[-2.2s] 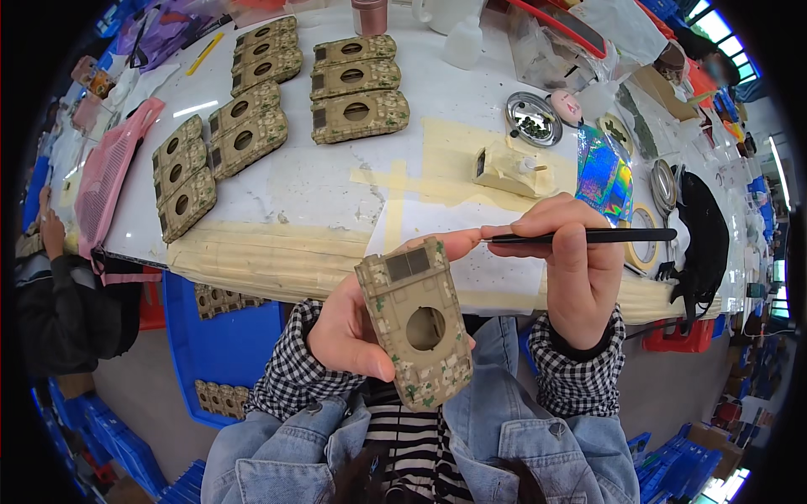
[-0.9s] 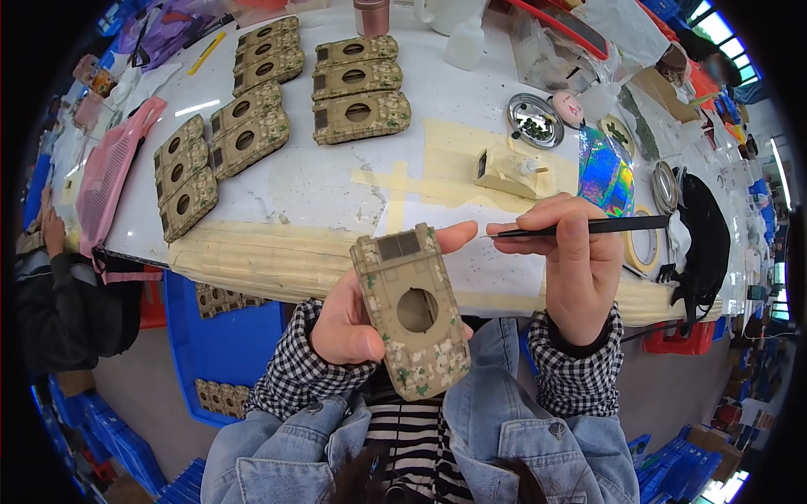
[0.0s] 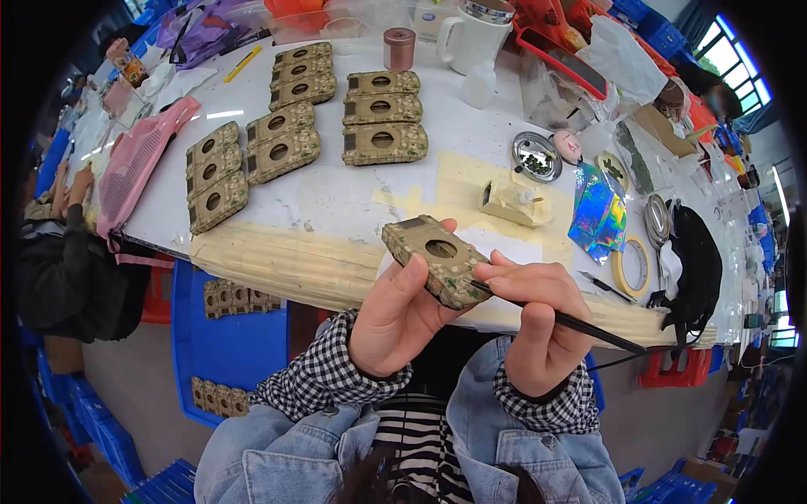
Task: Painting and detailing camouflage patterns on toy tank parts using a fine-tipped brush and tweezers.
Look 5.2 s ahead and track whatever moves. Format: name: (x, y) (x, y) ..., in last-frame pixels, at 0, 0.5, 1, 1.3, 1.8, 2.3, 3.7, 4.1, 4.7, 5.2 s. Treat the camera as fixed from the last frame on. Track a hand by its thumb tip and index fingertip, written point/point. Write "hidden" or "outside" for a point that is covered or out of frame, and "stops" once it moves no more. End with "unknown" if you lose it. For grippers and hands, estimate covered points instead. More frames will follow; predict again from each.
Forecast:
black tweezers: (561, 318) (559, 317) (557, 314) (555, 313) (553, 312) (551, 313) (550, 309) (549, 308) (589, 281) (603, 292)

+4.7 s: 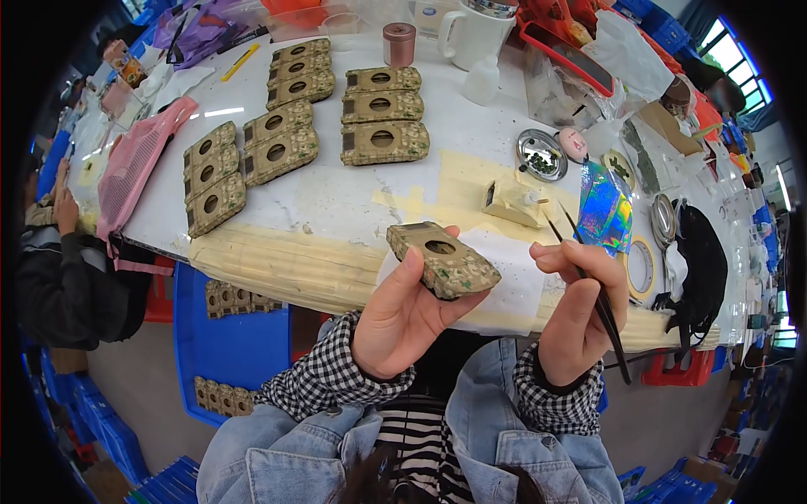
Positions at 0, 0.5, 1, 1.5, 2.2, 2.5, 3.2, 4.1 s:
camouflage toy tank hull: (443, 258) (442, 256) (437, 247) (441, 252) (465, 272) (464, 272) (455, 270) (406, 252)
black tweezers: (595, 290) (609, 298) (590, 240) (584, 236) (563, 289) (560, 289) (591, 275) (565, 302)
small wooden applicator stick: (541, 202) (541, 202) (541, 202) (545, 199) (504, 273) (501, 272) (542, 245) (540, 201)
left hand: (404, 244)/(451, 227) (401, 242)/(448, 225) (386, 233)/(453, 225) (391, 233)/(462, 229) (419, 250)/(481, 245) (419, 249)/(481, 246) (404, 244)/(472, 244) (351, 229)/(430, 214)
right hand: (584, 282)/(566, 248) (600, 259)/(591, 249) (567, 215)/(575, 199) (564, 203)/(573, 199) (517, 271)/(518, 257) (515, 268)/(517, 258) (562, 235)/(556, 234) (539, 297)/(540, 278)

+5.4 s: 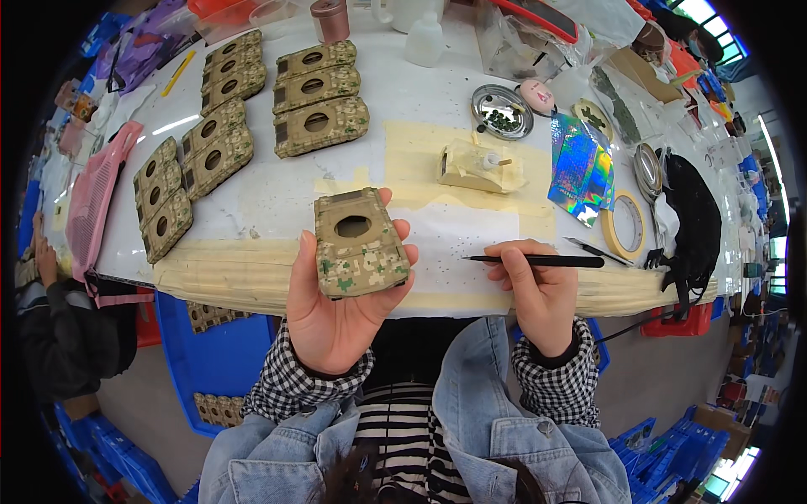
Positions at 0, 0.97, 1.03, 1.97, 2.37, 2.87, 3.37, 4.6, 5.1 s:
camouflage toy tank hull: (359, 243) hidden hidden hidden hidden (366, 241) (407, 252) hidden hidden
black tweezers: (535, 260) (535, 260) (535, 260) (533, 261) (533, 261) (535, 261) (580, 285) (541, 275) (540, 278)

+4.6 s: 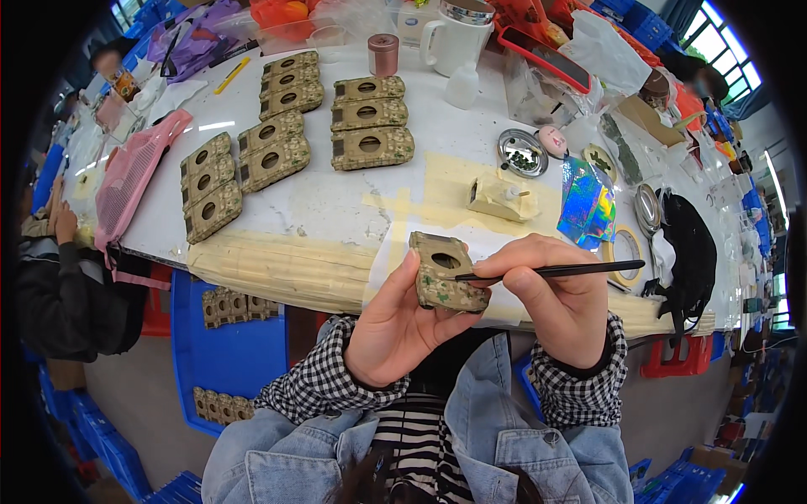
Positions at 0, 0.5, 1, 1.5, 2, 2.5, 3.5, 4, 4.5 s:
right hand: (502, 278)/(488, 267) (499, 279)/(487, 268) (498, 282)/(487, 268) (497, 284)/(487, 266) (500, 276)/(487, 265) (502, 277)/(488, 262) (499, 280)/(488, 266) (496, 283)/(486, 266) (492, 293)/(485, 268)

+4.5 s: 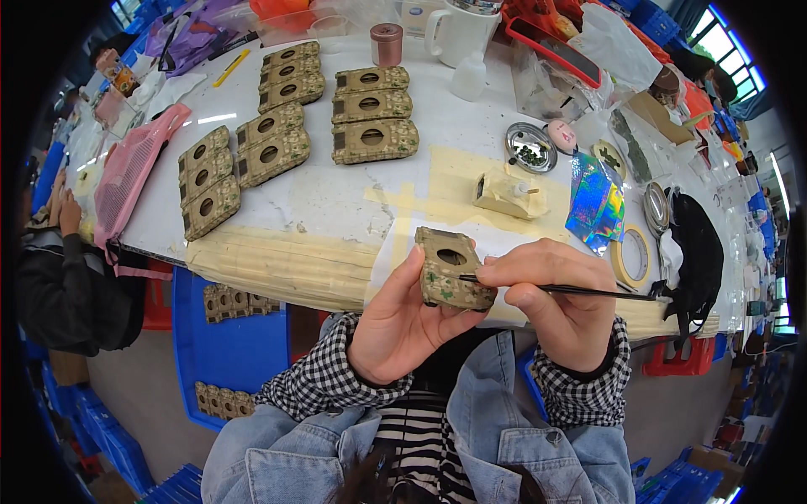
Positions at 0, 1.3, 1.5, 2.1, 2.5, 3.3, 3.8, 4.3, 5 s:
black tweezers: (559, 289) (549, 319) (545, 326) (549, 319) (546, 322) (546, 322) (549, 319) (554, 314) (594, 249)
right hand: (498, 297)/(491, 272) (486, 325)/(484, 288) (483, 329)/(484, 293) (488, 328)/(485, 287) (485, 328)/(484, 288) (485, 328)/(484, 288) (489, 327)/(485, 287) (492, 325)/(488, 287) (567, 217)/(569, 207)

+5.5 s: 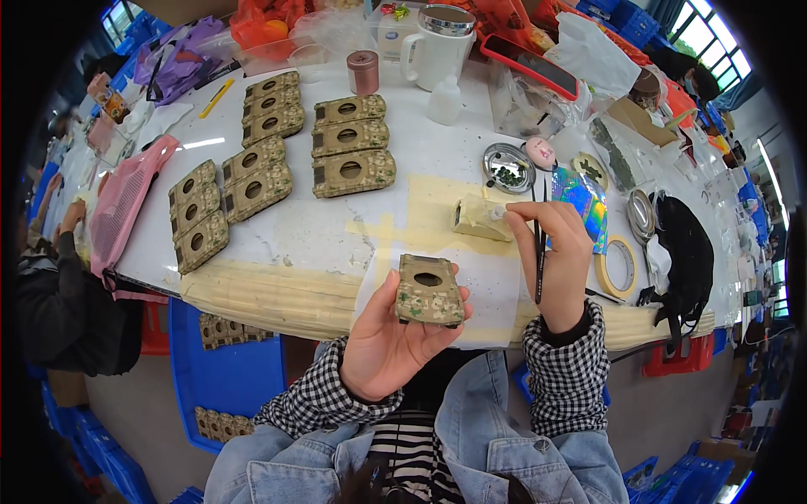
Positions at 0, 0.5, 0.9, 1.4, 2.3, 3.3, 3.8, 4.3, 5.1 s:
camouflage toy tank hull: (431, 291) (433, 292) (436, 295) (416, 289) (378, 280) (393, 285) (393, 285) hidden hidden
black tweezers: (540, 242) (573, 293) (534, 287) (532, 286) (566, 265) (521, 299) stops
small wooden applicator stick: (507, 212) (513, 274) (481, 288) (480, 285) (508, 214) stops
right hand: (516, 218)/(523, 211) (530, 270)/(534, 260) (495, 281)/(496, 275) (495, 277)/(495, 274) (544, 249)/(559, 207) (494, 305)/(487, 305) stops

